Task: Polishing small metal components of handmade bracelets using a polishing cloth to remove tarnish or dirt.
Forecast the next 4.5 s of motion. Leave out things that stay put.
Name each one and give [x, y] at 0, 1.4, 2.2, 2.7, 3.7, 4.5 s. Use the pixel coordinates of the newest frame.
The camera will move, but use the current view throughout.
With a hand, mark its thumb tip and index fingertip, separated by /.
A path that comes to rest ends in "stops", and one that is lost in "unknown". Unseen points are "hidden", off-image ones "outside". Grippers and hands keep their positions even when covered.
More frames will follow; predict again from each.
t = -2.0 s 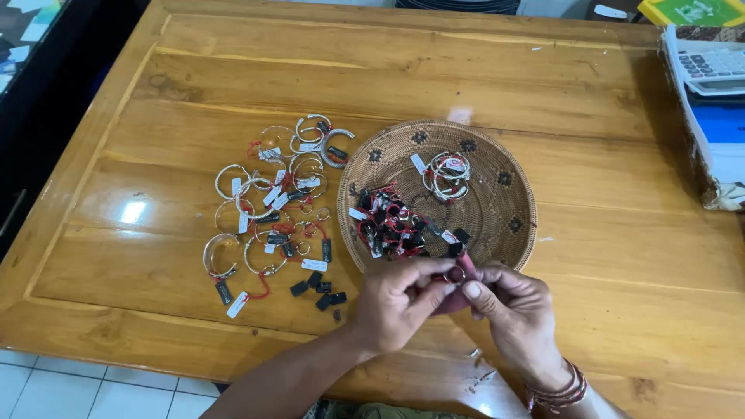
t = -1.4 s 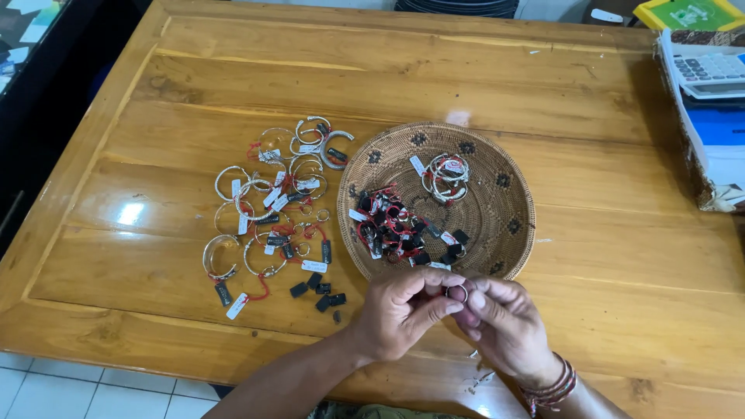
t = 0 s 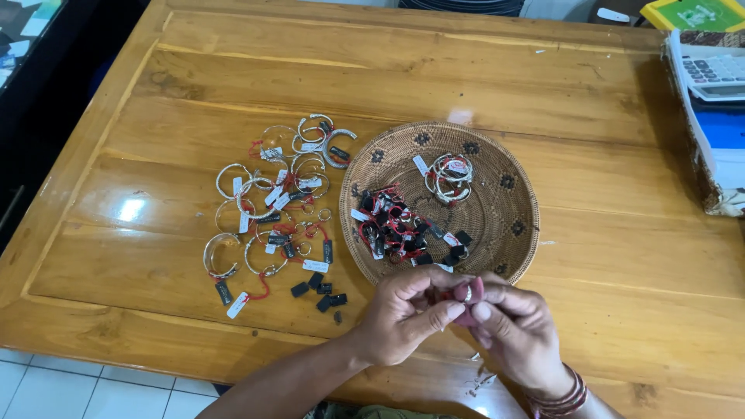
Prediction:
left hand: [462, 309]/[469, 292] [457, 300]/[457, 297] [463, 312]/[471, 290] [462, 315]/[459, 305] [462, 315]/[461, 301] [460, 307]/[453, 304]
right hand: [478, 312]/[465, 295] [467, 307]/[464, 293] [474, 312]/[459, 297] [473, 311]/[456, 296] [472, 313]/[457, 308] [465, 314]/[463, 297]

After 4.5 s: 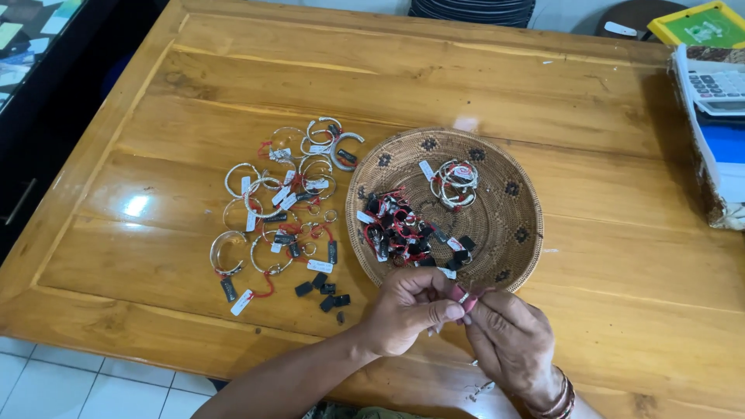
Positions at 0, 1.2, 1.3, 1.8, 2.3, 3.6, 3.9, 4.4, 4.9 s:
maroon polishing cloth: [462, 300] [467, 303] [463, 295] [452, 287] [457, 272] [498, 256] [498, 252] [510, 244] [515, 255]
thin silver ring: [463, 298] [467, 296] [462, 292] [416, 269] [341, 278] [333, 248] [336, 249] stops
wide silver ring: hidden hidden hidden hidden hidden hidden hidden [468, 256] [486, 253]
left hand: [460, 309]/[453, 306] [464, 311]/[466, 299] [463, 307]/[464, 298] [410, 265]/[415, 262] [337, 275]/[340, 271] [322, 249]/[324, 248] [403, 251]/[403, 241] [459, 262]/[456, 249] [480, 254]/[479, 245]
right hand: [465, 316]/[463, 299] [477, 318]/[465, 294] [465, 313]/[459, 296] [468, 302]/[460, 291] [466, 294]/[459, 286] [510, 268]/[504, 257] [509, 264]/[502, 257] [517, 258]/[511, 249] [507, 264]/[520, 254]

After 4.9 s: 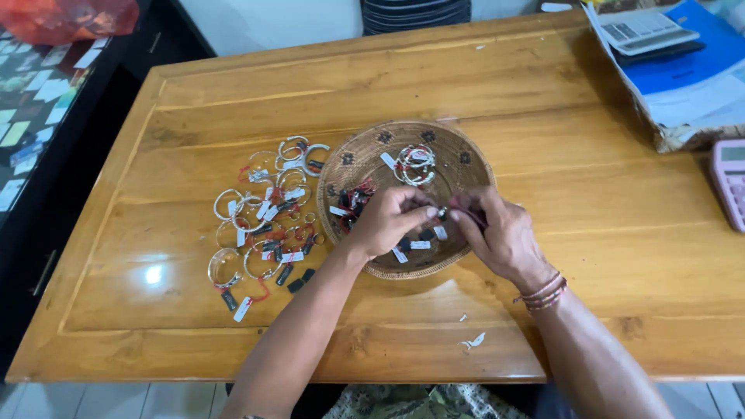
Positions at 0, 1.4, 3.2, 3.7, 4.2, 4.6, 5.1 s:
maroon polishing cloth: [462, 206] [455, 229] hidden hidden [442, 215] [440, 219] [436, 220]
left hand: [436, 214]/[436, 209] [338, 261]/[336, 254] unknown
right hand: [457, 216]/[467, 204] [451, 216]/[444, 208] unknown

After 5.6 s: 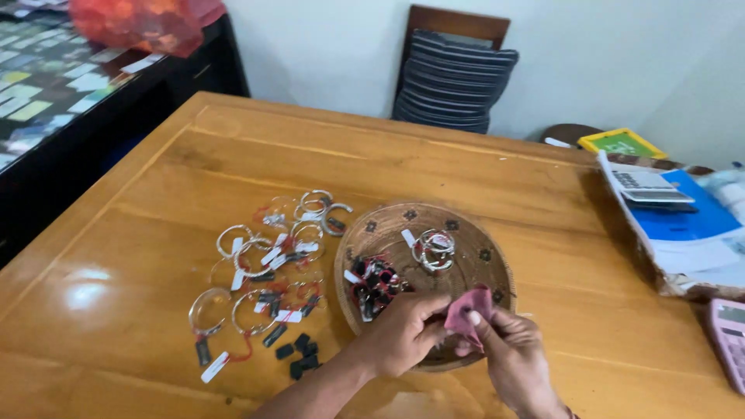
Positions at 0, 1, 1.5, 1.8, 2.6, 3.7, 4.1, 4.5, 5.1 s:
maroon polishing cloth: [469, 314] [454, 311] [457, 318] [460, 317] [474, 307] [462, 315] [470, 313] [464, 309] [463, 310]
left hand: [461, 327]/[454, 329] [458, 325]/[465, 317] [459, 331]/[467, 330] [461, 328]/[467, 322] [450, 331]/[445, 331] [451, 328]/[461, 323] [465, 333]/[466, 329] stops

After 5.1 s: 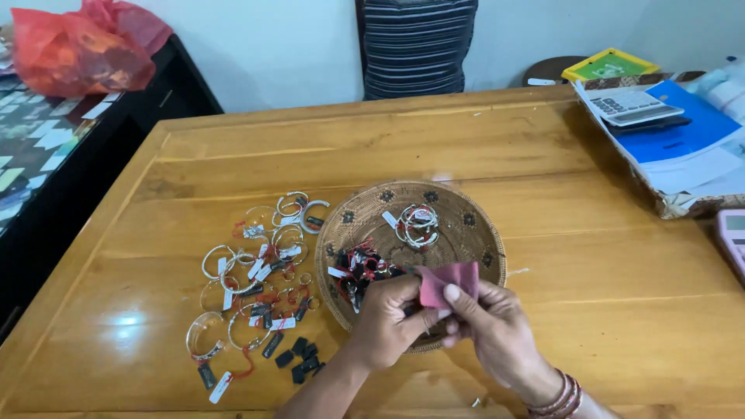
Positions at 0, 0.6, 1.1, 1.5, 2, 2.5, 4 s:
maroon polishing cloth: [448, 284] [473, 271] [477, 273] [452, 304] [456, 307] [458, 302] [454, 309]
left hand: [451, 309]/[447, 308] [450, 310]/[439, 308] [442, 304]/[437, 297] [455, 313]/[451, 317] [447, 309]/[451, 299] [449, 303]/[441, 299] [450, 311]/[446, 305]
right hand: [451, 297]/[443, 298] [470, 278]/[465, 298] [476, 287]/[470, 300] [450, 297]/[476, 321] [453, 303]/[450, 305] [455, 296]/[448, 291] [446, 304]/[440, 289]

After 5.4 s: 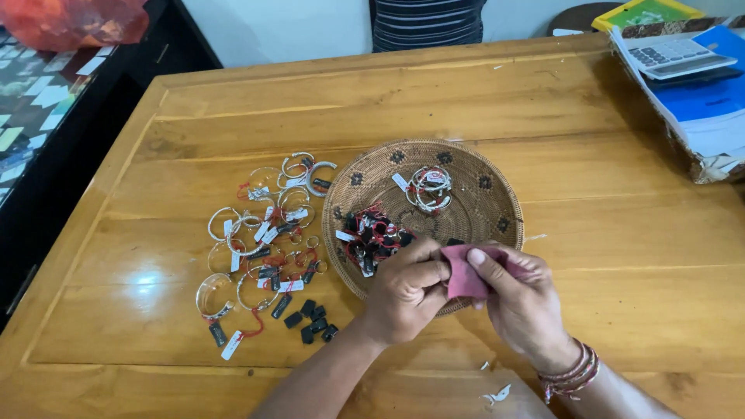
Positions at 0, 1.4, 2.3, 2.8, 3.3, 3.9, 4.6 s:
maroon polishing cloth: [468, 271] [471, 262] [494, 282] [476, 274] [466, 283] [466, 282] [475, 284]
left hand: [460, 275]/[452, 285] [456, 269]/[448, 268] [453, 276]/[453, 267] [473, 283]/[466, 286] [458, 275]/[458, 269] [458, 283]/[456, 282] [454, 277]/[456, 276]
right hand: [473, 257]/[465, 256] [464, 268]/[471, 248] [499, 269]/[506, 232] [470, 252]/[465, 271] [457, 271]/[454, 262] [467, 270]/[463, 267] [464, 264]/[456, 276]

